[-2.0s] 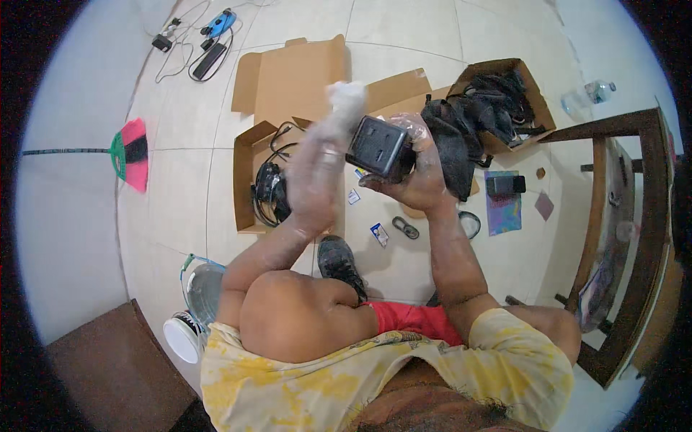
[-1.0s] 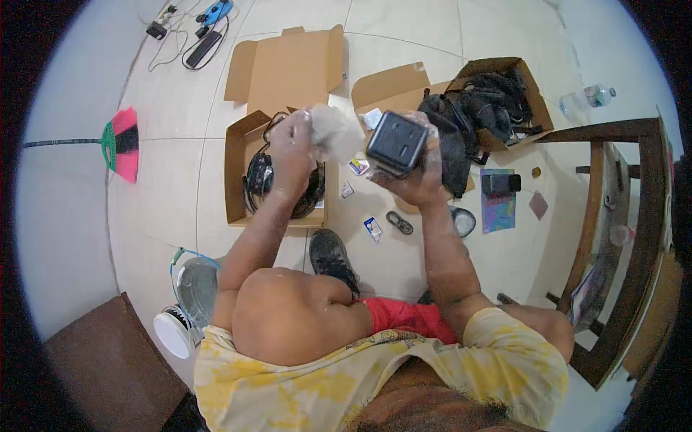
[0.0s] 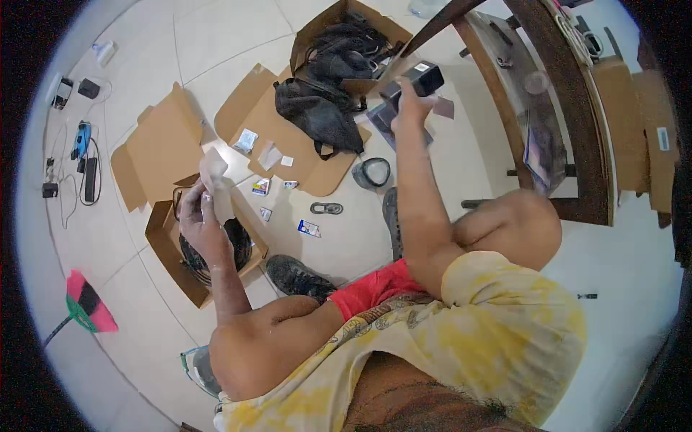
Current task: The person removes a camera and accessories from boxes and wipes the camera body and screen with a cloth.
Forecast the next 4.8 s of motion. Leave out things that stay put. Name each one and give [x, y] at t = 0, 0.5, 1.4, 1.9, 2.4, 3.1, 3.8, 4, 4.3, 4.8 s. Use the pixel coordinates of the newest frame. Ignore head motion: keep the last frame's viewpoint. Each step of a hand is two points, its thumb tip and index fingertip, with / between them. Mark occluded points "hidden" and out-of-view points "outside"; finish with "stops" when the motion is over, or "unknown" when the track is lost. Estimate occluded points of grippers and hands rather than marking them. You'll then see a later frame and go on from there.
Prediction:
white wiping cloth: [215, 178] [230, 185] [229, 187] [224, 188] [224, 188] [236, 182] [239, 195] [239, 193] [241, 195] [185, 182]
black rectangular power bank: [414, 84] [419, 131] [409, 128] [399, 128] [398, 126] [407, 132] stops
black rectangular power bank: hidden hidden hidden hidden hidden [585, 0] outside outside hidden outside
left hand: [205, 195]/[205, 183] [216, 201]/[216, 191] [219, 201]/[219, 192] [218, 201]/[218, 191] [219, 200]/[219, 191] [224, 198]/[231, 187] [235, 195]/[242, 185] [225, 197]/[231, 186] [215, 204]/[223, 193] [166, 194]/[175, 165]
right hand: [399, 77]/[422, 82] [404, 127]/[430, 138] [395, 124]/[412, 139] [400, 124]/[412, 133] [402, 127]/[413, 137] unknown

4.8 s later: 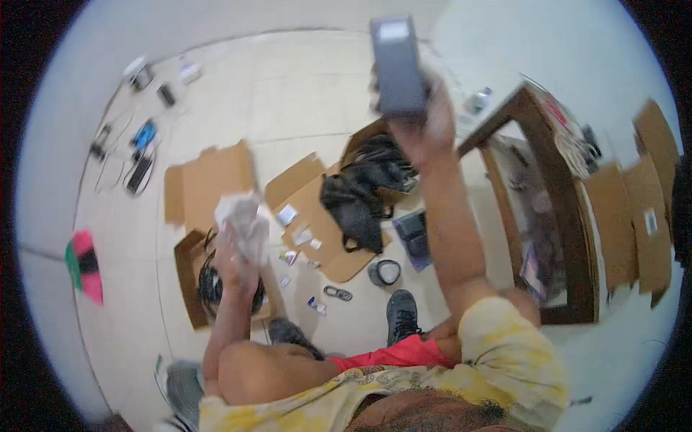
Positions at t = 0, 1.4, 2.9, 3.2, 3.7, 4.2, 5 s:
white wiping cloth: [244, 224] [264, 202] [272, 197] [276, 199] [284, 203] [263, 207] [253, 191]
black rectangular power bank: [398, 70] [297, 210] [295, 231] [293, 220] [301, 202] [290, 232] [289, 237]
left hand: [227, 224]/[241, 208] [251, 210]/[275, 195] [299, 245]/[265, 198] unknown
right hand: [428, 69]/[393, 59] [286, 220]/[303, 197] [299, 217]/[288, 216] [296, 216]/[293, 204] [297, 220]/[295, 206] [297, 224]/[289, 209] [304, 217]/[275, 226]

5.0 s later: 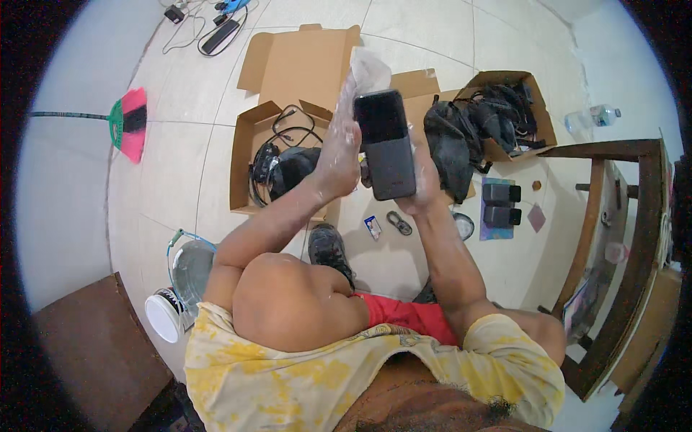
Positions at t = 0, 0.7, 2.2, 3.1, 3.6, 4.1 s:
white wiping cloth: [368, 73] [386, 88] [394, 140] [399, 119] [415, 118] [378, 80]
black rectangular power bank: [385, 145] [404, 134] [409, 135] [427, 116] [433, 163] [399, 137]
left hand: [366, 145]/[353, 86] [402, 186]/[386, 102] [390, 187]/[376, 121] [412, 213]/[402, 128] [396, 217]/[408, 122] [353, 116]/[371, 97]
right hand: [414, 128]/[376, 126] [431, 123]/[407, 113] [447, 122]/[428, 112] [418, 135]/[416, 111] [390, 189]/[412, 125] [391, 175]/[401, 115]

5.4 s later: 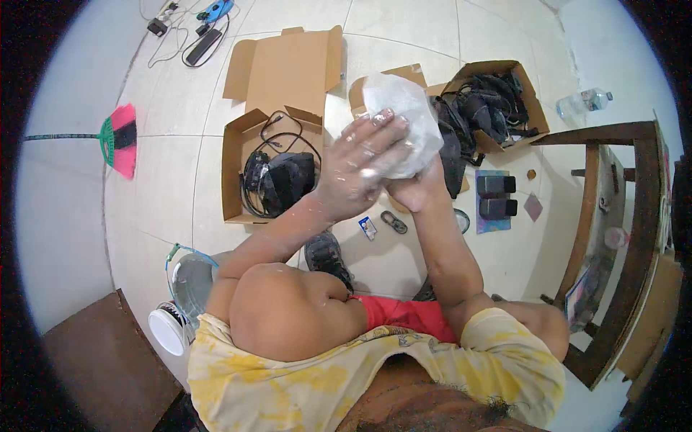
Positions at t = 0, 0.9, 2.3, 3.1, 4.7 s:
white wiping cloth: [404, 121] hidden [547, 144] [527, 140] [505, 134]
black rectangular power bank: hidden [381, 70] [498, 172] [508, 166] [521, 155]
left hand: [381, 162]/[401, 143] [319, 61]/[392, 67] [541, 223]/[557, 172] [534, 207]/[540, 155] [502, 171]/[488, 143]
right hand: [423, 122]/[390, 111] [372, 130]/[397, 58] [475, 205]/[491, 154] [488, 190]/[491, 150] [512, 184]/[522, 137]

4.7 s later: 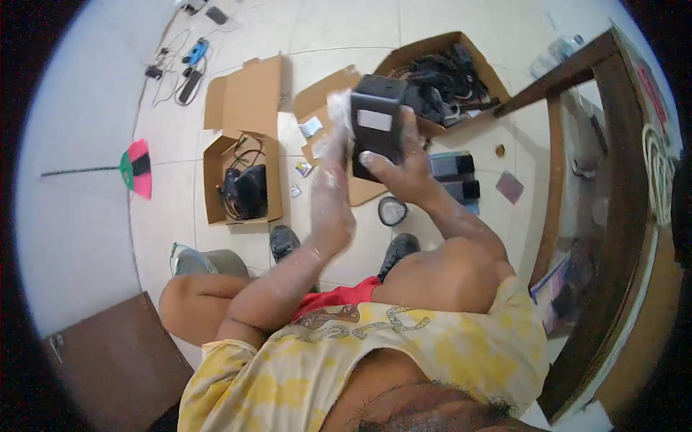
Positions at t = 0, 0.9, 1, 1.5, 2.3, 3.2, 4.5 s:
white wiping cloth: [338, 113] [377, 129] [379, 129] [387, 161] [321, 107] [359, 130] [358, 131]
black rectangular power bank: [377, 126] [422, 117] [416, 122] [426, 124] [471, 221] [460, 216] [464, 213]
left hand: [318, 150]/[339, 126] [361, 156]/[380, 138] [351, 129]/[385, 118] [374, 139]/[397, 141] [300, 113]/[311, 105] [338, 128]/[349, 121] [338, 129]/[348, 121]
right hand: [364, 160]/[382, 108] [414, 119]/[409, 107] [407, 129]/[418, 107] [409, 128]/[430, 108] [465, 217]/[471, 219] [453, 207]/[459, 212] [457, 206]/[461, 203]

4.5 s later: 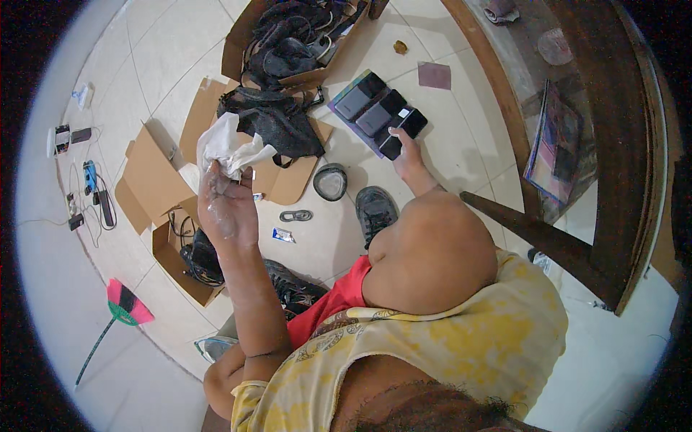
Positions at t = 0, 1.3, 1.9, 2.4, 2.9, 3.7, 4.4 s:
white wiping cloth: [230, 148] [226, 149] [163, 158] [143, 203] [223, 249] [222, 246] [218, 238]
left hand: [209, 165]/[215, 146] [205, 168]/[212, 148] [135, 179]/[144, 149] [126, 209]/[139, 196] [214, 241]/[220, 235] [215, 244]/[218, 237] [206, 242]/[214, 237]
right hand: [391, 130]/[395, 123] [390, 126]/[395, 128] [415, 120]/[417, 123] outside/[319, 3] [286, 70]/[290, 50] [283, 43]/[274, 40] unknown

